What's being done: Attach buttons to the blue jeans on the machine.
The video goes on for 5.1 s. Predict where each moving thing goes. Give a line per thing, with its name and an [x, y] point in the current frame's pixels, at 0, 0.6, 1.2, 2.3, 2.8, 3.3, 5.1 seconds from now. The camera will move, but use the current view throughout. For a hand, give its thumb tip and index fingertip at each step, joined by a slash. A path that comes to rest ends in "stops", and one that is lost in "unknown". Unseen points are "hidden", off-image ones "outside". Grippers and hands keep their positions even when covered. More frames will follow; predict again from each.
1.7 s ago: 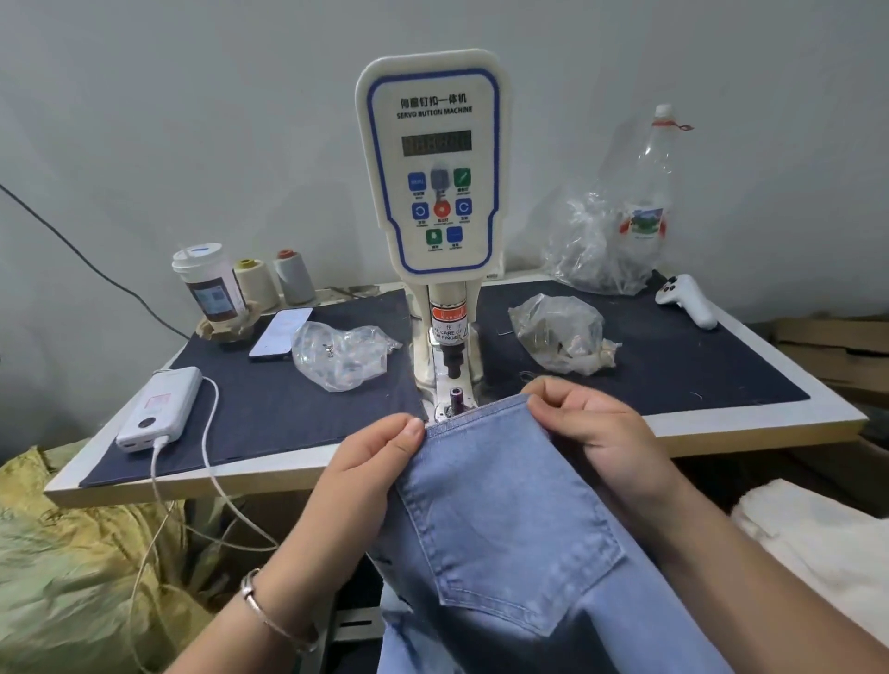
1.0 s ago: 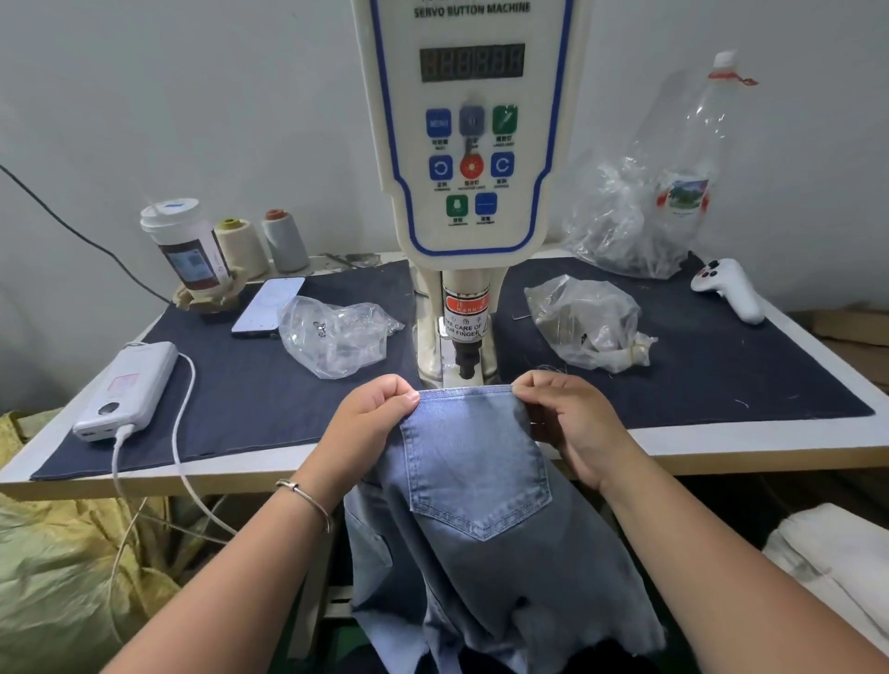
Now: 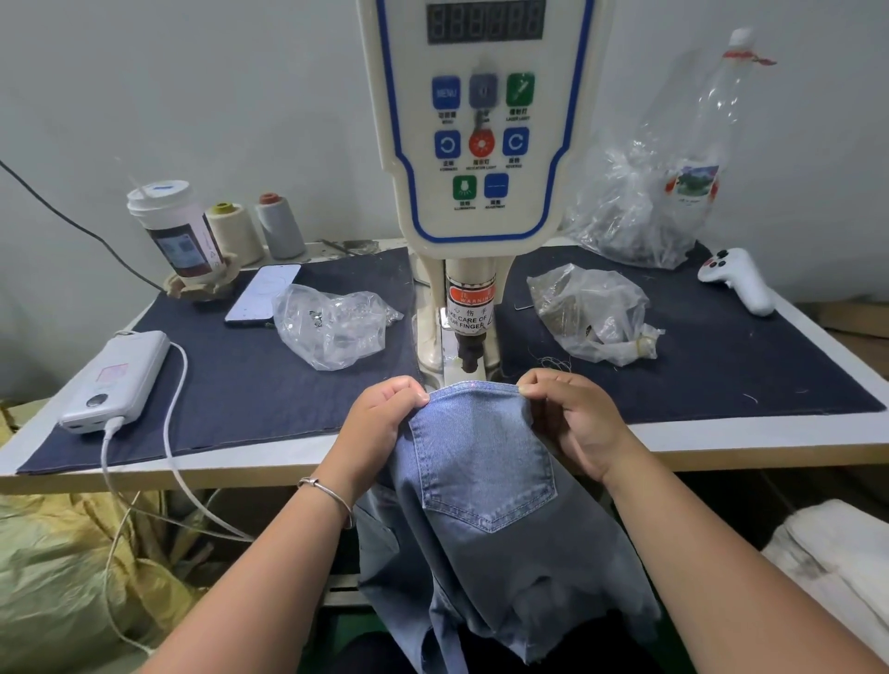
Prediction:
left hand: [424, 397]/[417, 414] [425, 401]/[418, 415] [425, 401]/[417, 416] [412, 595]/[464, 572] outside [323, 525]/[333, 518] unknown
right hand: [519, 391]/[527, 402] [521, 391]/[528, 401] [521, 390]/[527, 401] [571, 527]/[557, 542] outside [793, 407]/[727, 430] outside

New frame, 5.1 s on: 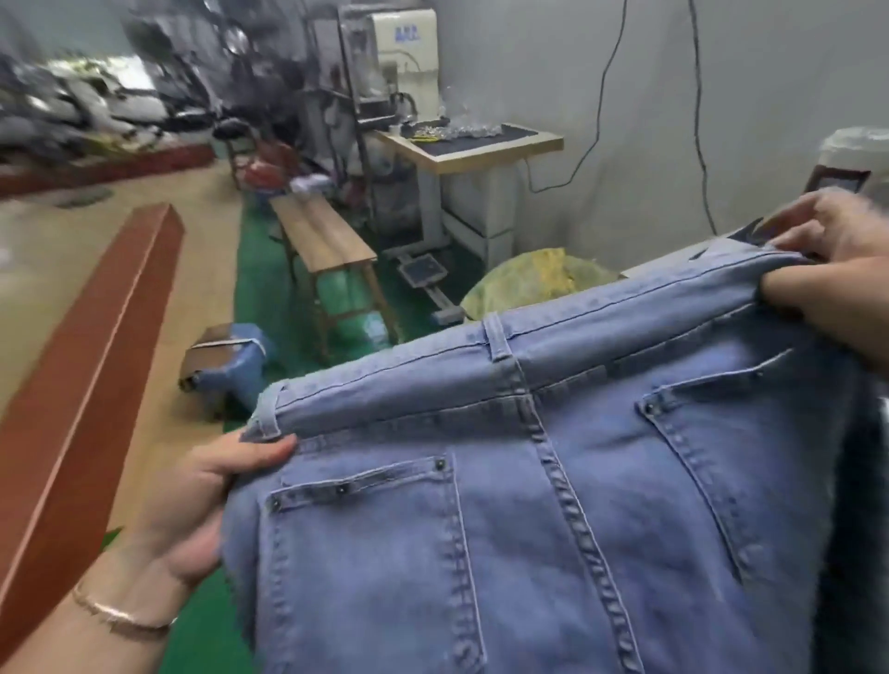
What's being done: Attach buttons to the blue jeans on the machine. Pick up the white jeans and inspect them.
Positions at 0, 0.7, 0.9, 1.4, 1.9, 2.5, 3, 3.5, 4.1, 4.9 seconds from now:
blue denim jeans: [556, 493] [462, 563] [462, 573] [479, 583] [465, 567] [477, 570] [491, 557] [491, 557] hidden hidden
left hand: [312, 442]/[354, 404] [456, 670]/[419, 595] [412, 577]/[412, 583] [476, 609]/[440, 614] [487, 636]/[482, 639] outside/[492, 665] unknown
right hand: [754, 274]/[743, 223] [497, 584]/[485, 560] [512, 552]/[506, 558] [534, 626]/[546, 616] [551, 559]/[546, 559] [626, 644]/[624, 631] [691, 538]/[695, 547] outside unknown

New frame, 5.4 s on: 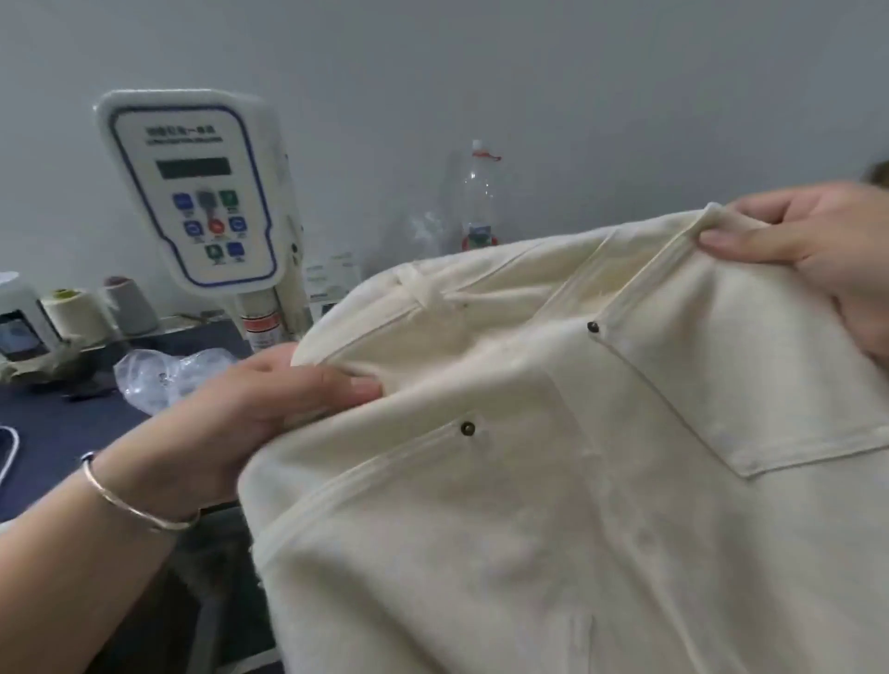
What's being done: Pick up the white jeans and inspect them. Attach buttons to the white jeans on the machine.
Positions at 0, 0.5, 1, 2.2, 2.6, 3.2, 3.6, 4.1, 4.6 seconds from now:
white jeans: [597, 472] [359, 527] [273, 555] [262, 544] [237, 536] [249, 536] stops
small metal button cap: hidden hidden hidden hidden hidden hidden hidden [349, 353] [289, 380]
left hand: [371, 429]/[385, 410] [108, 519]/[150, 472] [43, 491]/[62, 497] [193, 433]/[167, 457] [183, 444]/[152, 458] stops
right hand: [691, 244]/[671, 238] [469, 370]/[483, 379] [332, 430]/[345, 443] [402, 350]/[401, 346] [392, 355]/[402, 350] [391, 351]/[391, 356] [396, 354]/[404, 355] [352, 352]/[349, 358] [284, 385]/[287, 391]

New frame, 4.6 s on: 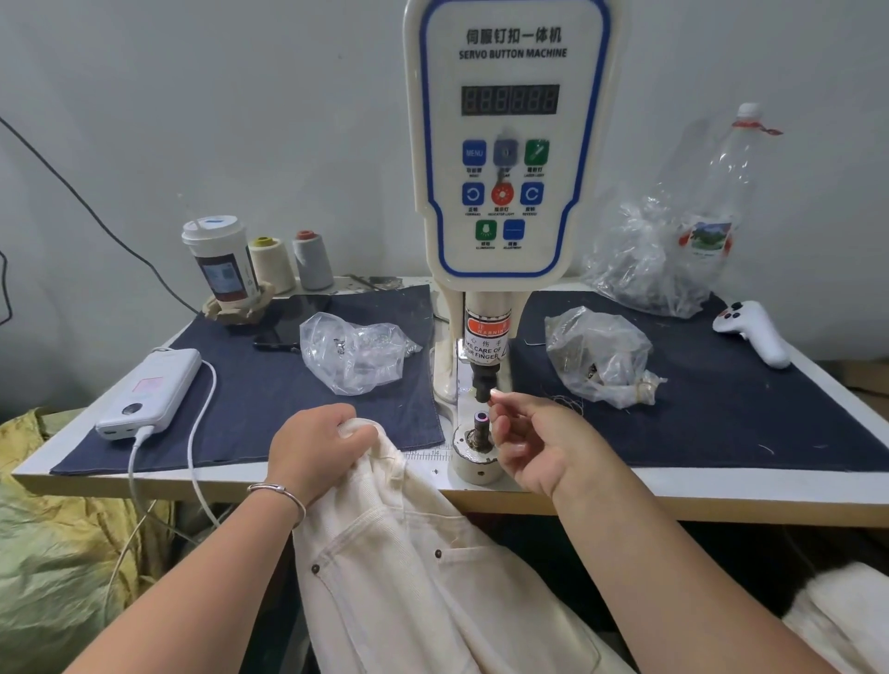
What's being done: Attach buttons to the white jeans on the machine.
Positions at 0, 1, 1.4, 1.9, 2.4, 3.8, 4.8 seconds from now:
white jeans: [424, 577] [425, 579] [398, 574] [378, 548] [372, 552] [426, 591] [442, 599]
right hand: [482, 399]/[489, 410] [488, 421]/[475, 417] [356, 367]/[336, 360] [353, 350]/[354, 334] [352, 352]/[346, 339] [603, 420]/[610, 422] [585, 429]/[586, 429]

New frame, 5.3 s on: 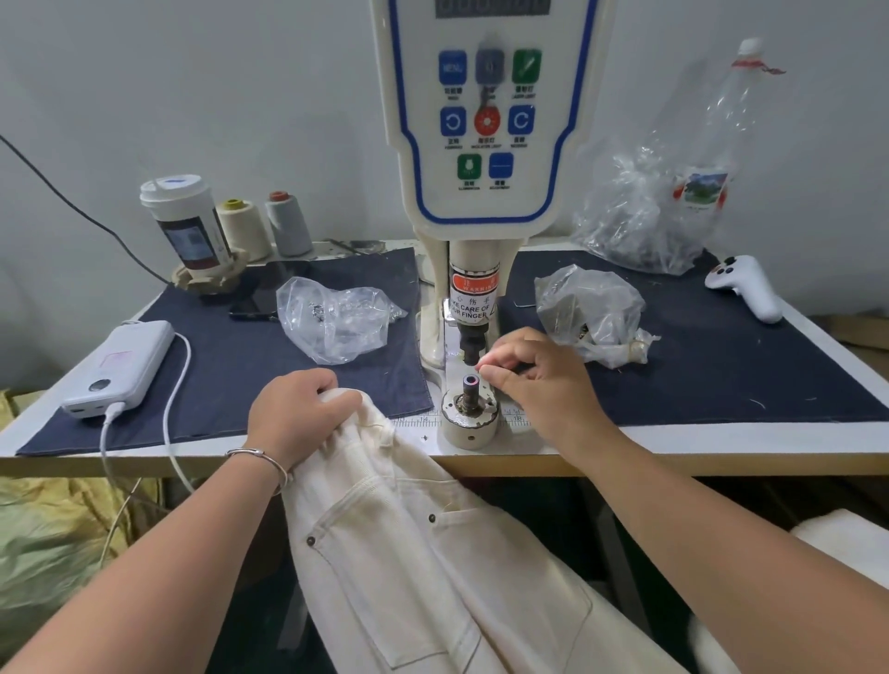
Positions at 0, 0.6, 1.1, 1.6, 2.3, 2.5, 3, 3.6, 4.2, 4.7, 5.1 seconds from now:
white jeans: [431, 563] [439, 561] [442, 578] [438, 672] outside outside [516, 623] [515, 527] [506, 516] stops
left hand: [347, 398]/[318, 410] [348, 397]/[320, 410] [346, 392]/[317, 407] [395, 399]/[392, 417] [482, 552]/[459, 560] [453, 510]/[401, 544] [427, 441]/[399, 473] [423, 380]/[418, 403] [428, 385]/[423, 405] stops
right hand: [479, 370]/[477, 370] [469, 373]/[471, 373] [505, 387]/[500, 385] [373, 580]/[357, 517] [451, 507]/[464, 520] [526, 558]/[559, 543] [550, 449]/[542, 459] [517, 378]/[513, 387] [519, 384]/[516, 393] stops

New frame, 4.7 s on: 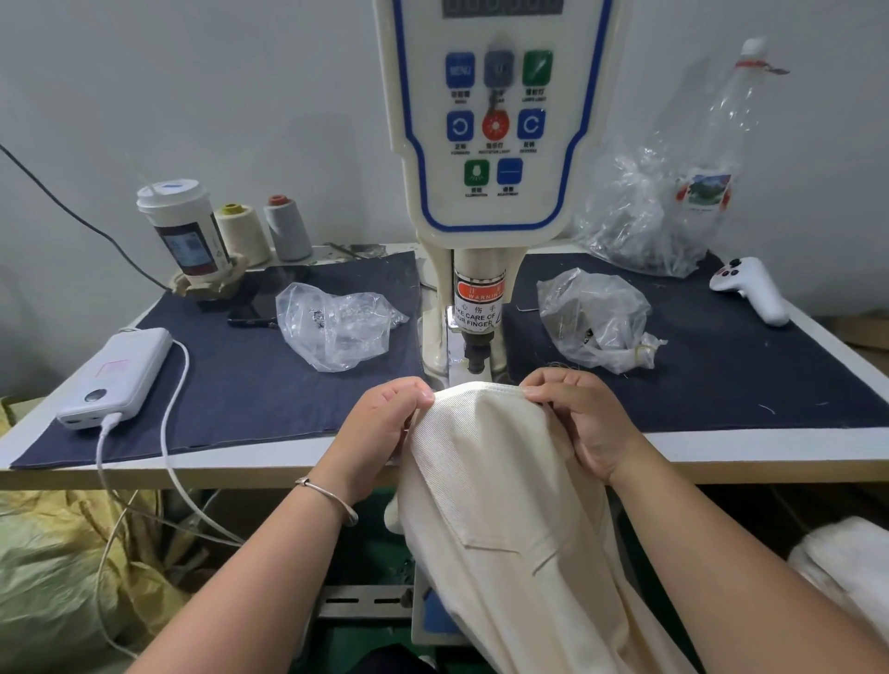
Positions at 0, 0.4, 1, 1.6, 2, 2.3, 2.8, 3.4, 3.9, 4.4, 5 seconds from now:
white jeans: [511, 528] [508, 529] [509, 532] [517, 561] [532, 654] outside outside outside outside outside outside
small metal button cap: hidden hidden [476, 386] [474, 416] [484, 460] [497, 514] [320, 614] [276, 568] hidden hidden hidden
left hand: [426, 398]/[425, 417] [427, 398]/[425, 418] [427, 398]/[423, 421] [421, 422]/[413, 445] [454, 521]/[452, 509] [463, 563]/[430, 540] outside/[264, 641] [225, 637]/[205, 594] [543, 588]/[506, 535] [465, 560]/[393, 546] [410, 558]/[436, 537]
right hand: [521, 394]/[522, 401] [521, 393]/[521, 400] [523, 394]/[521, 403] [534, 410]/[535, 422] [463, 483]/[468, 496] [493, 491]/[470, 487] outside/[544, 602] [551, 562]/[545, 562] [534, 532]/[561, 516] [488, 565]/[474, 558] [508, 482]/[531, 451]

